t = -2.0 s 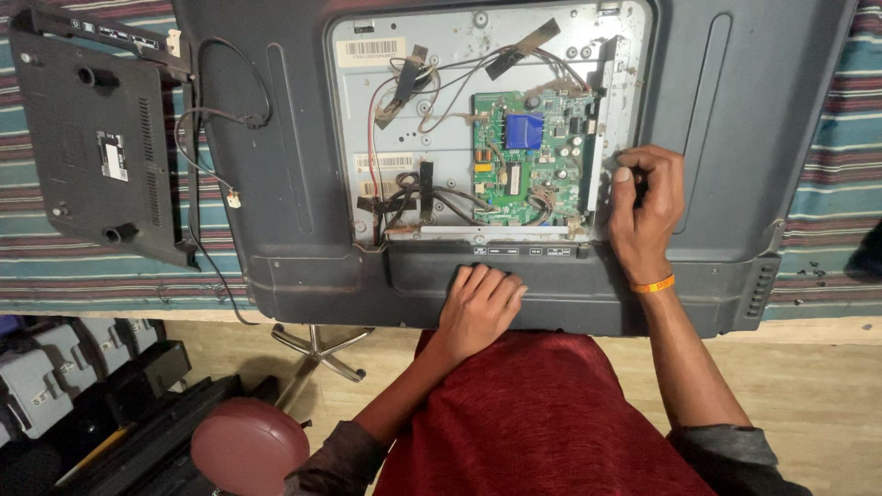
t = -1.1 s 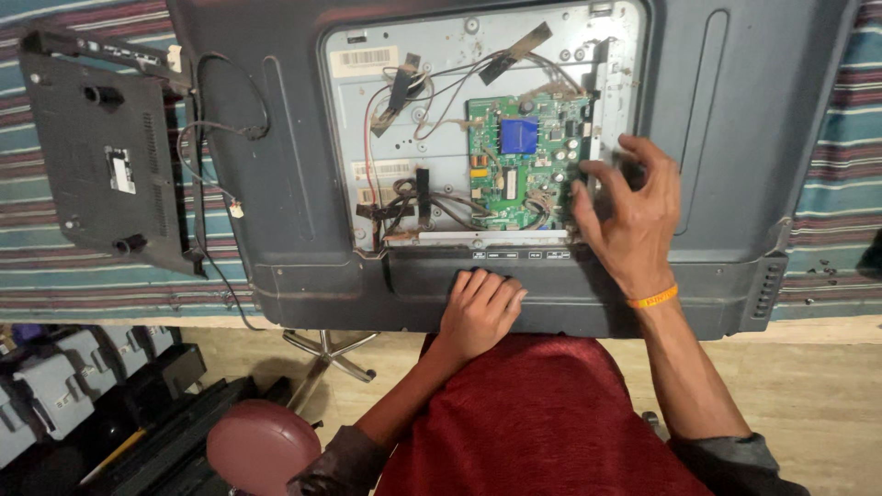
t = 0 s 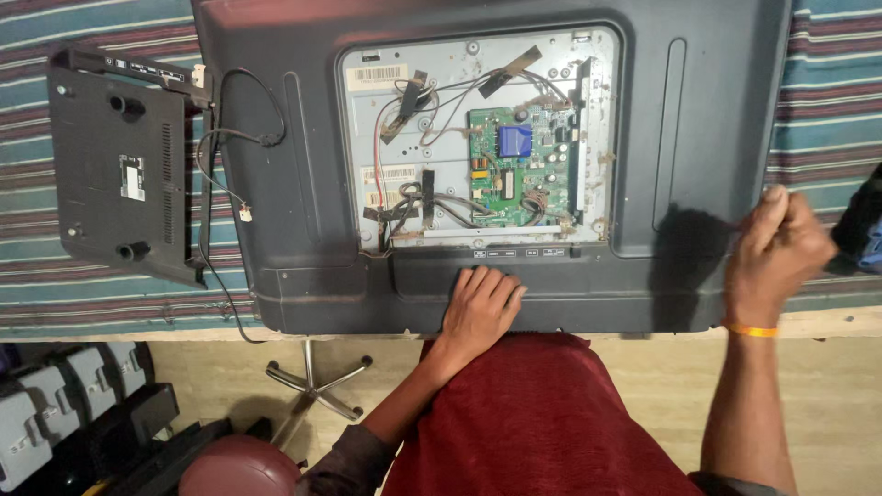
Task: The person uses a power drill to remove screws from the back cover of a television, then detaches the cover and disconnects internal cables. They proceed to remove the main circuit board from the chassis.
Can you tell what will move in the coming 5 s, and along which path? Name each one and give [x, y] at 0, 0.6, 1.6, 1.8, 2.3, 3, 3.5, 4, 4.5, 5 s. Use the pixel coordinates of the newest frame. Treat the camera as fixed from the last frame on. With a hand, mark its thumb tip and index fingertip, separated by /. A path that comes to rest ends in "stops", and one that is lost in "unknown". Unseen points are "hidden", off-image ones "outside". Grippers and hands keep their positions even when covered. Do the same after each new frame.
blue and black cordless drill: [872, 237] [872, 237] [872, 237] [872, 237] [849, 275] [809, 338] [675, 386] [664, 407] [686, 404] [712, 371]
left hand: [522, 291]/[514, 286] [520, 288]/[513, 284] [524, 294]/[516, 286] [526, 295]/[519, 286] [561, 304]/[552, 295] [537, 301]/[529, 291] [489, 284]/[484, 278] [473, 240]/[455, 220] [471, 242]/[459, 228] [577, 237]/[593, 243]
right hand: [772, 205]/[757, 235] [712, 225]/[730, 214] [748, 255]/[765, 241] [846, 260]/[880, 238] unknown

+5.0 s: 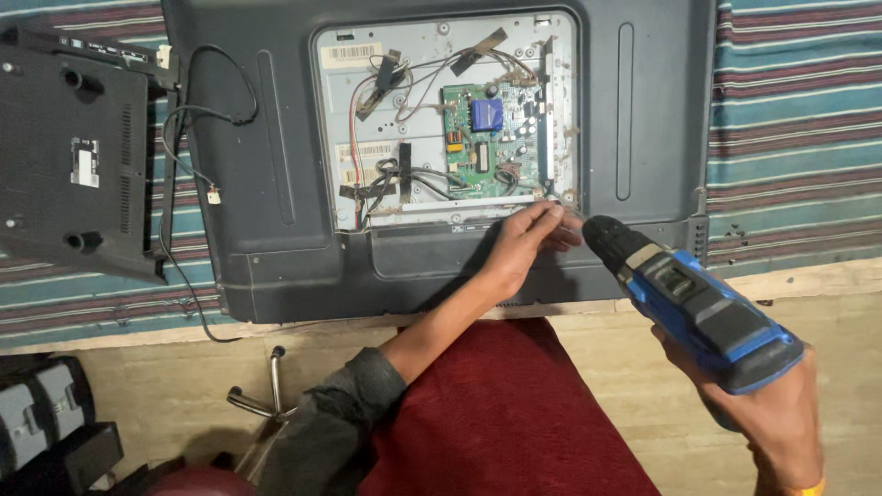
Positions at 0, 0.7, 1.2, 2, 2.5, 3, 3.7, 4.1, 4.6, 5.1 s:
blue and black cordless drill: [692, 303] [673, 326] [693, 329] [673, 322] [667, 310] [614, 239] [599, 227] stops
left hand: [556, 211]/[571, 219] [550, 224]/[558, 233] [541, 209]/[549, 190] [527, 181]/[530, 161] [534, 156]/[544, 145] [537, 51]/[509, 52] [527, 47]/[502, 62] [530, 47]/[504, 63] [536, 51]/[513, 65] [532, 60]/[513, 72]
right hand: [671, 350]/[681, 311] [646, 369]/[675, 312] [649, 366]/[670, 346] [631, 361]/[651, 340] [624, 337]/[672, 295] [610, 283]/[629, 226] [611, 259]/[612, 202] [572, 91]/[572, 64] [573, 84]/[565, 76] [572, 85]/[560, 80]

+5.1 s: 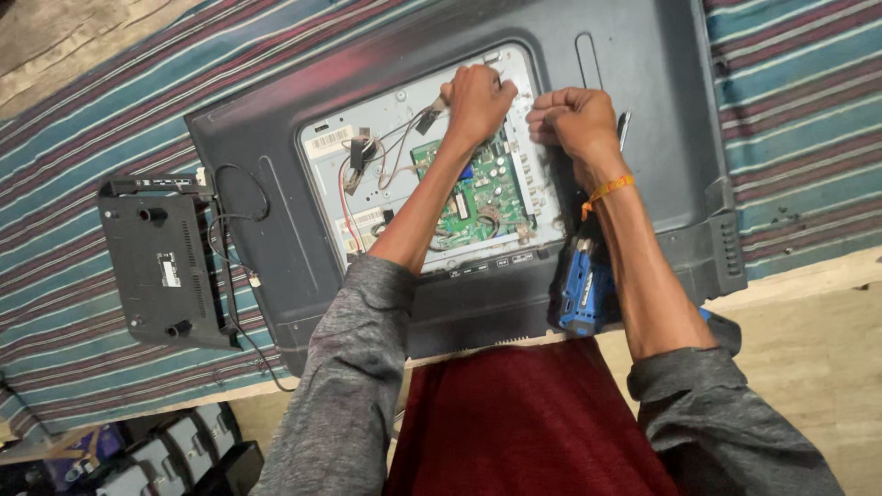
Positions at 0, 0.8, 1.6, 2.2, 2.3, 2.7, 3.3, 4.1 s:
blue and black cordless drill: [580, 280] [580, 280] [664, 361] [670, 365] [674, 360] [666, 331] [627, 269] [697, 382]
left hand: [509, 87]/[493, 103] [479, 102]/[465, 103] [565, 277]/[577, 270] [566, 261]/[583, 255] [565, 259]/[582, 255] [563, 254]/[582, 256] [561, 279]/[579, 281] [521, 262]/[536, 256]
right hand: [550, 109]/[537, 105] [582, 230]/[607, 174] [652, 381]/[698, 326] [669, 412]/[692, 388] [674, 406]/[702, 383] [678, 375]/[691, 304] [637, 307]/[637, 224] [697, 407]/[722, 322]

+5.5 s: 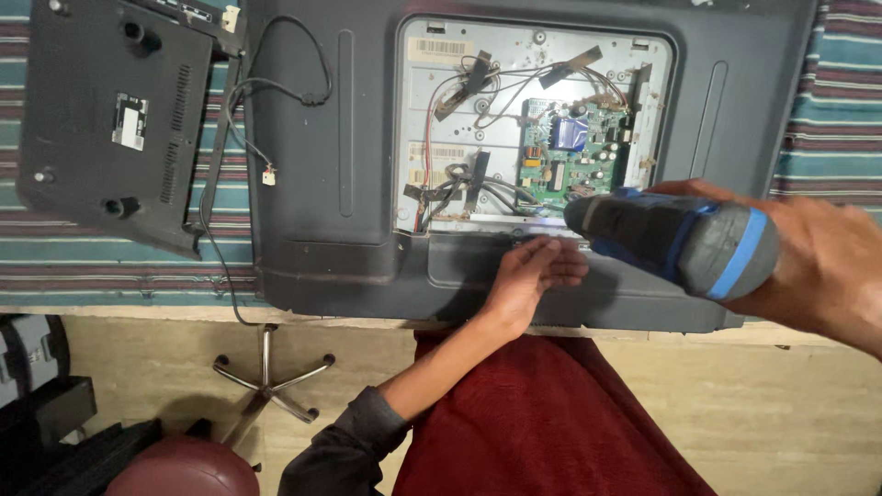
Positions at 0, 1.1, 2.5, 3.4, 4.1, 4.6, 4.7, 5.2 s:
blue and black cordless drill: [675, 241] [828, 213] outside outside outside [875, 134] [844, 124] [809, 67]
left hand: [552, 245]/[572, 246] [572, 192]/[592, 179] [591, 173]/[613, 169] [592, 146]/[613, 151] [576, 35]/[570, 21] [569, 47]/[584, 63] [590, 120]/[600, 138] [619, 228]/[638, 230]
right hand: [699, 292]/[671, 200] [754, 286]/[785, 258] [720, 138]/[717, 77] [775, 295]/[792, 265] [792, 273]/[814, 249] [771, 244]/[795, 219] [772, 227]/[785, 203] [765, 180]/[769, 143]

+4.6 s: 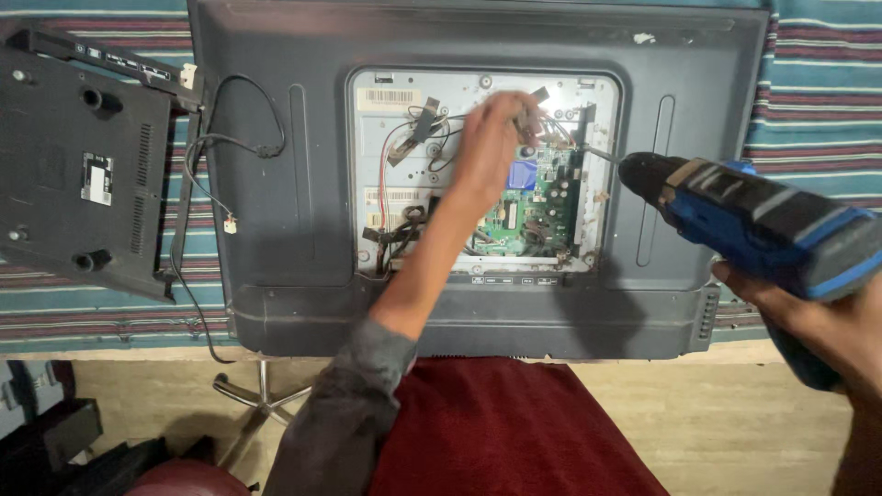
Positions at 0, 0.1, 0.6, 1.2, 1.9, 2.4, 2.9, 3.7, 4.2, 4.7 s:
blue and black cordless drill: [758, 223] [754, 206] [751, 152] [743, 115] [773, 194] [776, 327] [857, 266] [826, 265] stops
left hand: [517, 98]/[534, 112] [545, 165]/[556, 181] [580, 269]/[599, 269] [574, 266]/[594, 271] [544, 214]/[566, 215] [537, 242]/[550, 244] [567, 292]/[581, 290] [756, 302]/[749, 265] [615, 309]/[607, 292] [494, 261]/[483, 241]
right hand: [725, 282]/[749, 255] [728, 264]/[742, 237] [717, 217]/[721, 179] [713, 185]/[713, 138] [730, 277]/[735, 217] [750, 369]/[770, 320] [859, 303]/outside [718, 251]/[690, 238] [779, 164]/[778, 164] [574, 182]/[596, 154]

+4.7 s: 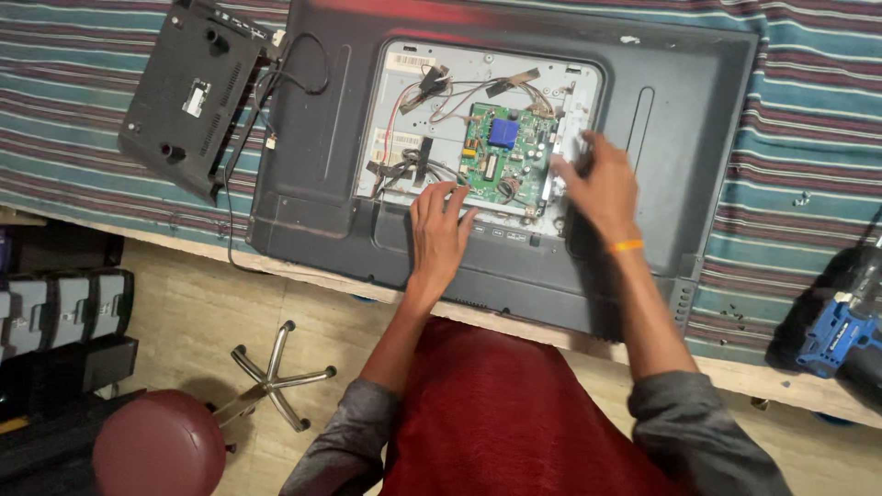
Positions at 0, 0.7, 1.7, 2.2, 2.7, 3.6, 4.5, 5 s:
silver metal port bracket: [551, 154] [561, 131] [560, 142] [563, 118] [569, 100] [576, 102] [603, 147] [603, 147]
left hand: [473, 214]/[464, 190] [475, 204]/[467, 186] [473, 201]/[466, 185] [570, 149]/[544, 139] [570, 126]/[555, 127] [585, 128]/[557, 135] [442, 154]/[439, 140] [454, 155]/[452, 153]
right hand: [560, 162]/[586, 143] [553, 145]/[571, 150] [578, 90]/[569, 84] [571, 89]/[568, 76] [570, 89]/[566, 78] [582, 88]/[574, 80] [662, 106]/[650, 95] [567, 171]/[578, 157]

